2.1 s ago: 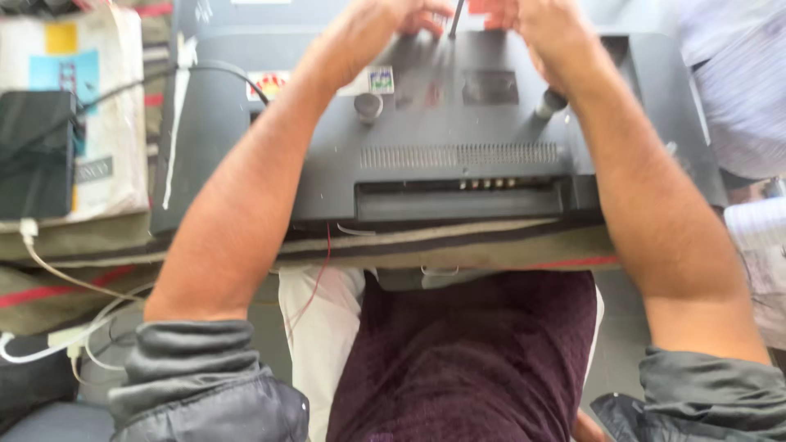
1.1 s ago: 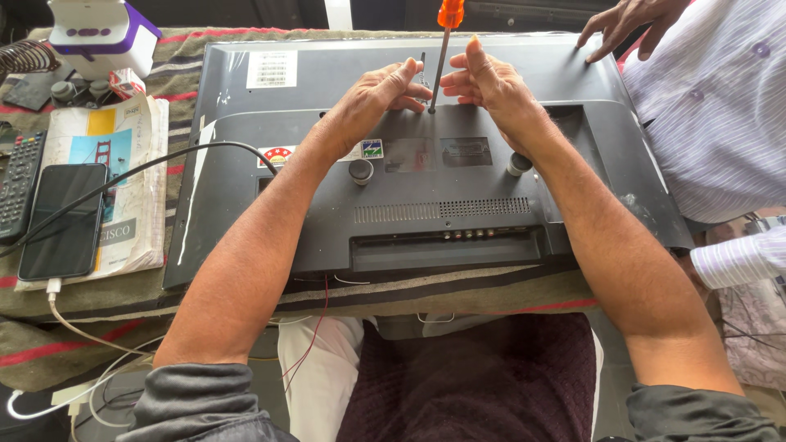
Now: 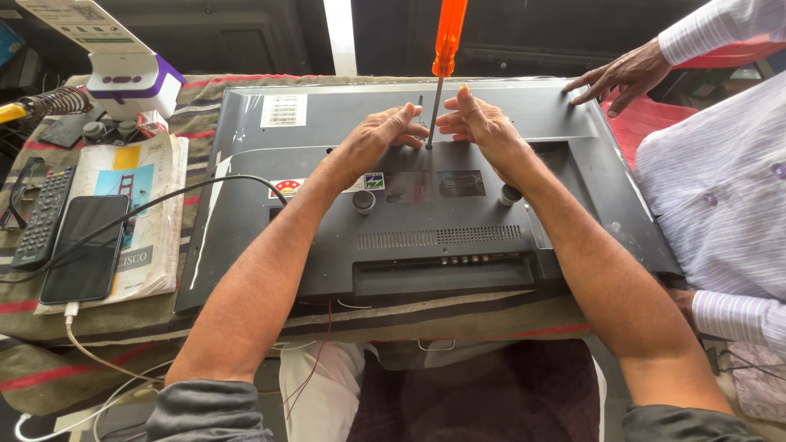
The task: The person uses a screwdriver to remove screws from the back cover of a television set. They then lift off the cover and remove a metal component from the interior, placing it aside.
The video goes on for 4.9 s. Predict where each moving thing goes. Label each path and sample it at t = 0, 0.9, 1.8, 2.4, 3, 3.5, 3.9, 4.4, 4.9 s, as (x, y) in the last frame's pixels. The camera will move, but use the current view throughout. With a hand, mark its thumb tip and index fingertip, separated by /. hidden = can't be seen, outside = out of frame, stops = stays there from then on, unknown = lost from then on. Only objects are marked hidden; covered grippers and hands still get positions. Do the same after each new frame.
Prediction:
left hand: (409, 106)/(417, 113) (404, 107)/(416, 113) (401, 106)/(413, 114) (401, 108)/(412, 115) (402, 110)/(413, 114) (418, 135)/(425, 121) (420, 136)/(427, 125) (430, 136)/(432, 131) (432, 136)/(433, 131)
right hand: (467, 91)/(445, 106) (460, 87)/(439, 104) (453, 82)/(432, 100) (453, 85)/(434, 102) (454, 87)/(435, 103) (428, 109)/(432, 104) (424, 107)/(422, 111) (428, 99)/(418, 100) (420, 103)/(418, 103)

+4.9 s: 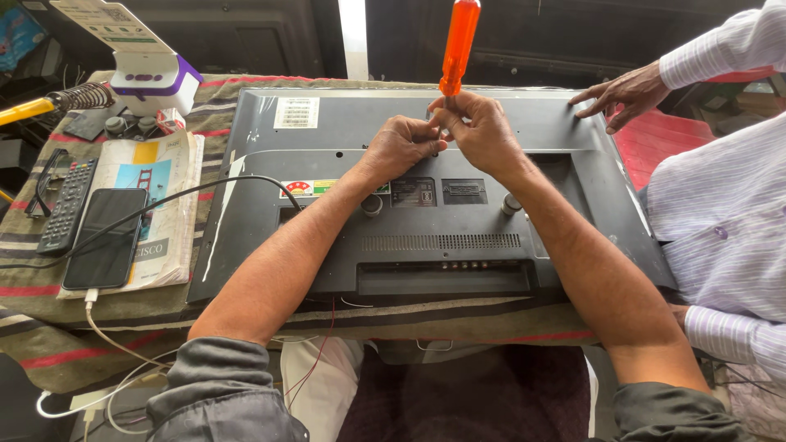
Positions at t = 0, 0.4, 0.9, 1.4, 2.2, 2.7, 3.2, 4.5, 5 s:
orange-handled screwdriver: (452, 79) (460, 80) (459, 87) (467, 85) (468, 86) (468, 84) (482, 70) (355, 63) (338, 85)
left hand: (444, 144)/(446, 138) (444, 147)/(445, 142) (445, 147)/(447, 142) (444, 148)/(447, 143) (449, 148)/(452, 139) (450, 147)/(451, 142) (445, 148)/(452, 142) (356, 139)/(353, 138) (356, 147)/(352, 144)
right hand: (434, 111)/(433, 112) (439, 110)/(435, 109) (439, 112)/(442, 116) (444, 113)/(441, 112) (442, 116)/(442, 120) (452, 109)/(449, 110) (464, 93)/(460, 95) (348, 88)/(350, 90) (338, 113)/(343, 110)

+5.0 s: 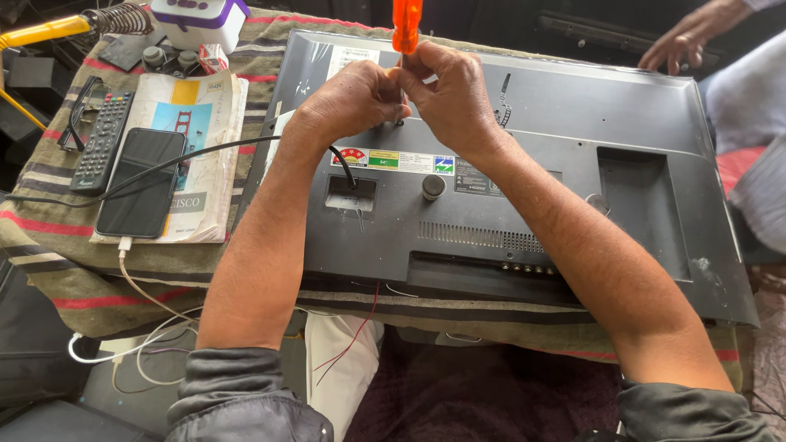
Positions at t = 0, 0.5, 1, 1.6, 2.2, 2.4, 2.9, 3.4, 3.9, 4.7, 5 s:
orange-handled screwdriver: (407, 37) (409, 40) (412, 39) (414, 40) (415, 40) (417, 39) (430, 15) (277, 85) (240, 111) (237, 118) (255, 114)
left hand: (405, 112)/(401, 108) (411, 110)/(398, 113) (414, 113)/(403, 111) (414, 113)/(405, 112) (414, 112)/(401, 115) (413, 113)/(399, 116) (415, 95)/(411, 96) (283, 171)/(279, 166) (260, 182)/(261, 175) (261, 184)/(260, 179) (269, 182)/(261, 183)

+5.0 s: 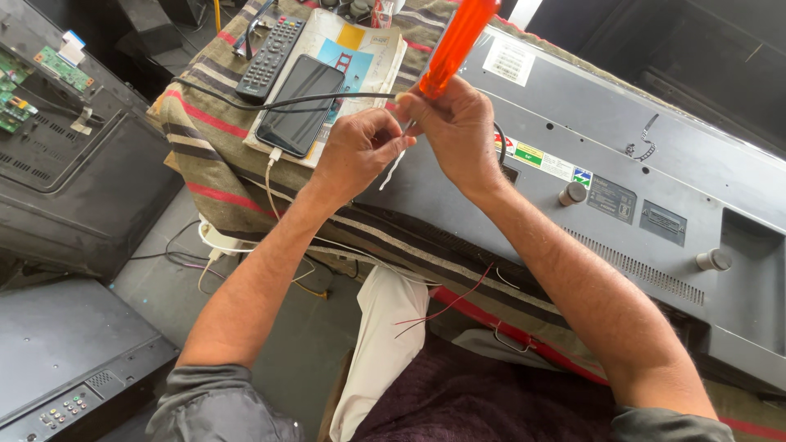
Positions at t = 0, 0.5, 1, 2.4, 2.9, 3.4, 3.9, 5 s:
orange-handled screwdriver: (437, 76) (414, 77) (423, 79) (528, 30) (538, 18) (482, 12) (469, 20) outside
left hand: (408, 141)/(398, 139) (405, 143)/(396, 139) (393, 144)/(394, 137) (365, 67)/(365, 65) (382, 65)/(386, 57) (413, 116)/(421, 95) (421, 106)/(426, 90) (437, 85)/(438, 73)
right hand: (406, 100)/(406, 94) (399, 111)/(399, 107) (401, 110)/(396, 99) (499, 35)/(486, 30) (504, 20)/(492, 24) (452, 26)/(444, 33) (443, 24)/(436, 29) outside

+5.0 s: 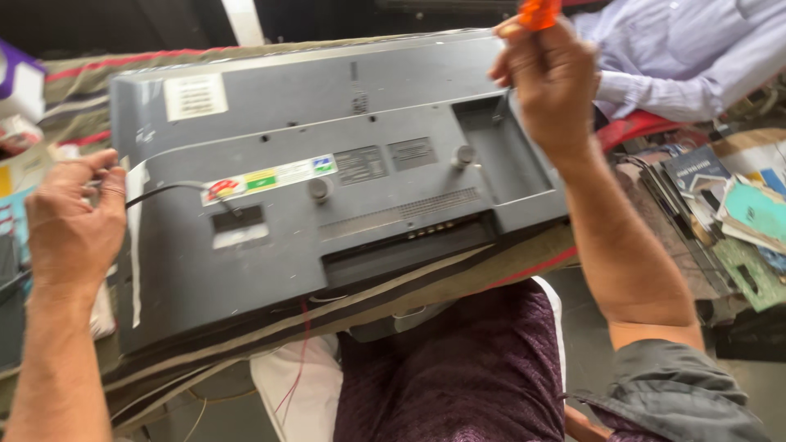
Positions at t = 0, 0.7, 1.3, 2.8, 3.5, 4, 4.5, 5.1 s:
orange-handled screwdriver: (536, 20) (610, 27) (584, 37) (612, 26) (582, 38) (590, 36) stops
left hand: (124, 167)/(117, 154) (521, 87)/(521, 71) (551, 95)/(550, 90) (564, 87)/(554, 88) (561, 87)/(557, 85) (555, 88)/(554, 88) (554, 92)/(544, 94) (558, 94)/(554, 90)
right hand: (510, 29)/(499, 32) (588, 26)/(581, 37) (565, 40)/(559, 53) outside/(582, 23) (563, 44)/(572, 58) (571, 48)/(573, 52) stops

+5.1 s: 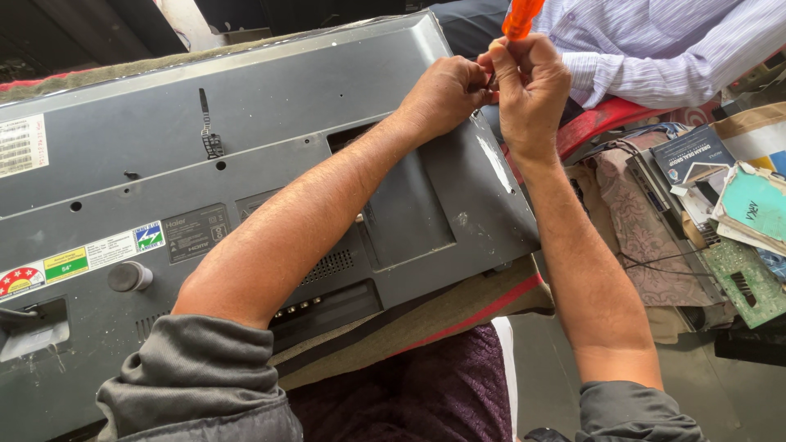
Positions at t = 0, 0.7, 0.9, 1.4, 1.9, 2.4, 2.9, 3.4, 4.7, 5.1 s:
orange-handled screwdriver: (518, 25) (544, 24) (563, 38) (603, 99) (577, 109) (575, 108) (584, 118) (597, 113) (583, 113) (595, 116)
left hand: (497, 96)/(493, 90) (490, 112)/(488, 106) (500, 125)/(500, 119) (480, 90)/(493, 105) (526, 173)/(521, 165) (529, 168)/(527, 168) (535, 173)/(524, 170) (538, 176)/(516, 171) (537, 175)/(524, 165) (535, 174)/(528, 166)
right hand: (499, 45)/(495, 47) (537, 24)/(525, 21) (563, 25)/(549, 26) (575, 113)/(566, 115) (547, 130)/(543, 127) (544, 129)/(544, 129) (557, 127)/(568, 108) (686, 39)/(593, 76) (543, 131)/(547, 130) (560, 132)/(565, 131)

